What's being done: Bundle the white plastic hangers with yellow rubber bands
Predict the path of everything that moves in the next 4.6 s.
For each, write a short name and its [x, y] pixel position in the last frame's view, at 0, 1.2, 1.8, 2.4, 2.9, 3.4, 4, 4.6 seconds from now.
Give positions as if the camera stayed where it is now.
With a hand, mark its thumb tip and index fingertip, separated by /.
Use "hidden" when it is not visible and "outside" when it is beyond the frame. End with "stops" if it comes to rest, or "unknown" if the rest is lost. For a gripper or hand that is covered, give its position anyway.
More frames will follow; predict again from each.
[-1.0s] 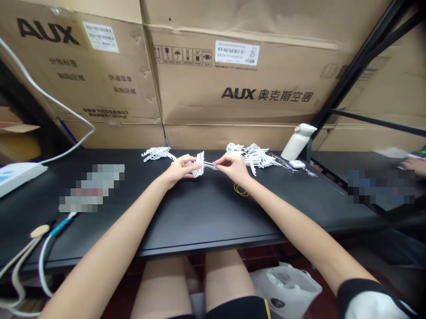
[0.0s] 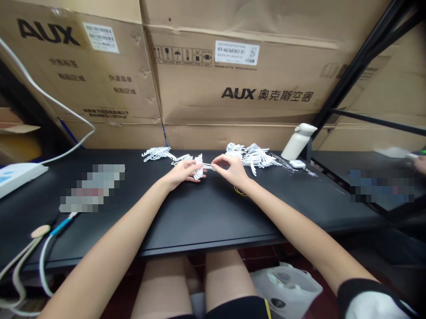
bunch of white plastic hangers: [199, 167] [195, 167] [179, 153] [193, 163] [197, 169] [197, 169] [197, 170] [175, 150]
white plastic hanger: hidden hidden [197, 164] [214, 162] [207, 158] [203, 166] hidden hidden
left hand: [205, 165]/[206, 166] [201, 161]/[202, 163] [179, 148]/[182, 150] [196, 159]/[198, 160] [202, 164]/[203, 166] [204, 165]/[205, 167] [204, 166]/[205, 169] [177, 145]/[178, 147]
right hand: [213, 166]/[212, 166] [208, 168]/[207, 168] [203, 181]/[202, 167] [224, 165]/[221, 164] [216, 164]/[216, 161] [213, 167]/[214, 164] [212, 169]/[212, 166] [204, 172]/[204, 162]

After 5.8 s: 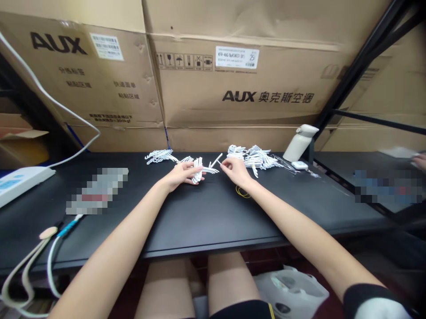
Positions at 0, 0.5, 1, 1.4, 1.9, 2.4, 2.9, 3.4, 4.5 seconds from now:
bunch of white plastic hangers: [198, 170] [198, 171] [199, 172] [200, 171] [201, 172] [200, 172] [200, 172] [206, 173] [205, 175]
white plastic hanger: [217, 160] [211, 160] [209, 164] [207, 166] hidden hidden hidden hidden hidden
left hand: [204, 168]/[204, 169] [204, 169]/[205, 170] [205, 170]/[206, 170] [205, 169]/[206, 170] [205, 168]/[206, 169] [202, 162]/[210, 172] [206, 170]/[208, 171] [212, 177]/[213, 170] [214, 179]/[207, 181]
right hand: [222, 166]/[221, 169] [216, 165]/[216, 167] [215, 168]/[214, 171] [214, 168]/[213, 170] [213, 169]/[212, 172] [212, 170]/[210, 173] [210, 171]/[209, 172] [213, 174]/[210, 174] [211, 185]/[209, 189]

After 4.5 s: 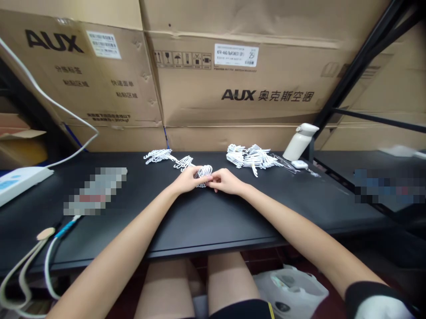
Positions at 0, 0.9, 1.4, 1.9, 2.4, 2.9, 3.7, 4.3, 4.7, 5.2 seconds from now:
bunch of white plastic hangers: [204, 175] [170, 157] [180, 167] [183, 168] [174, 160] [187, 168] [194, 173] [180, 162] [179, 163] [184, 164]
white plastic hanger: hidden [190, 164] [190, 164] [198, 165] [214, 168] [209, 156] [200, 168] hidden hidden hidden
left hand: [213, 178]/[206, 181] [180, 151]/[179, 153] [189, 161]/[189, 162] [192, 163]/[192, 164] [182, 153]/[184, 154] [199, 165]/[200, 165] [205, 170]/[206, 171] [187, 154]/[188, 155] [187, 155]/[188, 156] [192, 158]/[194, 160]
right hand: [210, 185]/[209, 189] [204, 182]/[207, 184] [210, 174]/[210, 175] [211, 176]/[206, 172] [226, 170]/[221, 167] [217, 163]/[218, 163] [208, 177]/[207, 178] [207, 174]/[206, 169] [203, 185]/[203, 170] [203, 185]/[204, 169]

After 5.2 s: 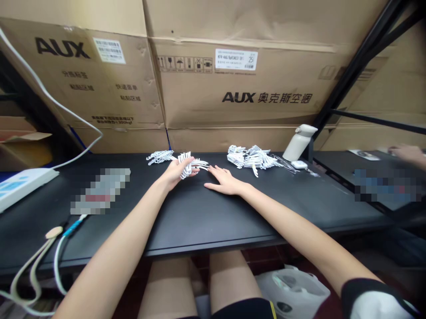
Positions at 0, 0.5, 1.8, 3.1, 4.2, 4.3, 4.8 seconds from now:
bunch of white plastic hangers: [186, 165] [189, 166] [193, 171] [196, 174] [186, 165] [186, 165] [188, 168]
white plastic hanger: [199, 165] [218, 166] [211, 163] hidden hidden hidden hidden
left hand: [194, 159]/[196, 160] [199, 162]/[200, 163] [203, 166]/[204, 171] [206, 172]/[206, 174] [192, 158]/[193, 160] [193, 159]/[194, 160] [197, 161]/[196, 162]
right hand: [205, 185]/[205, 169] [222, 168]/[224, 167] [213, 171]/[215, 169] [208, 177]/[206, 178] [210, 178]/[209, 169] [212, 177]/[211, 170] [212, 178]/[208, 173]

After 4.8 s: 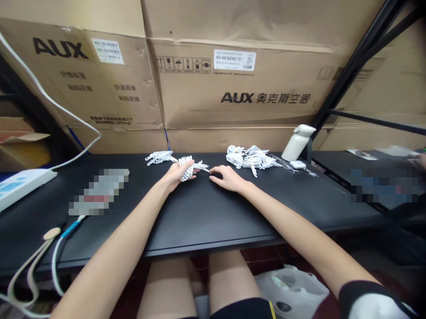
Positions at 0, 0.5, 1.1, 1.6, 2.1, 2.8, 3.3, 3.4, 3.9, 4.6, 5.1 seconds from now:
bunch of white plastic hangers: [187, 168] [185, 167] [181, 165] [180, 161] [194, 172] [192, 172] [191, 171] [191, 171] [192, 169] [197, 174] [199, 177]
white plastic hanger: [200, 166] [201, 166] [208, 163] [213, 162] [212, 163] [209, 158] [206, 161] [204, 162] hidden hidden hidden
left hand: [196, 162]/[195, 162] [191, 162]/[191, 162] [187, 159]/[186, 160] [186, 153]/[187, 154] [205, 168]/[204, 169] [204, 167]/[202, 168] [202, 165]/[201, 167] [201, 165]/[201, 166] [201, 165]/[201, 166] [208, 173]/[207, 174] [209, 178]/[206, 178]
right hand: [211, 178]/[207, 173] [209, 181]/[206, 175] [216, 177]/[216, 172] [220, 170]/[220, 169] [221, 168]/[220, 170] [219, 164]/[219, 167] [217, 166]/[217, 168] [215, 167]/[216, 170] [211, 169]/[213, 172] [207, 176]/[210, 178] [206, 179]/[206, 181]

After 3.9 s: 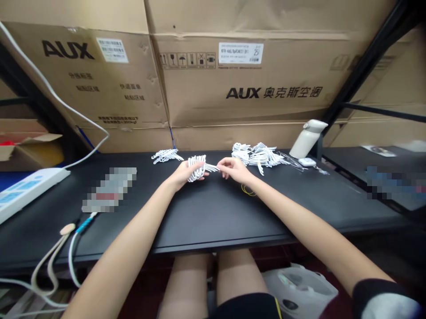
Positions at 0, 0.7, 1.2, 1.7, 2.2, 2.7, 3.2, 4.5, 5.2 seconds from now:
bunch of white plastic hangers: [197, 167] [203, 173] [204, 175] [203, 177] [200, 176] [199, 172] [179, 159] [198, 169] [197, 171]
white plastic hanger: [198, 164] [198, 164] [198, 164] [198, 164] [198, 164] [198, 165] [198, 166] [207, 164] [207, 166]
left hand: [207, 164]/[207, 164] [213, 171]/[212, 172] [214, 177]/[212, 176] [213, 181]/[211, 180] [211, 177]/[212, 178] [208, 168]/[209, 169] [189, 152]/[188, 152] [208, 167]/[206, 167] [206, 165]/[206, 168]
right hand: [217, 167]/[218, 170] [213, 174]/[216, 177] [211, 178]/[212, 179] [209, 182]/[211, 182] [208, 180]/[208, 180] [208, 165]/[210, 167] [205, 170]/[205, 172] [214, 168]/[213, 171] [215, 168]/[213, 170]

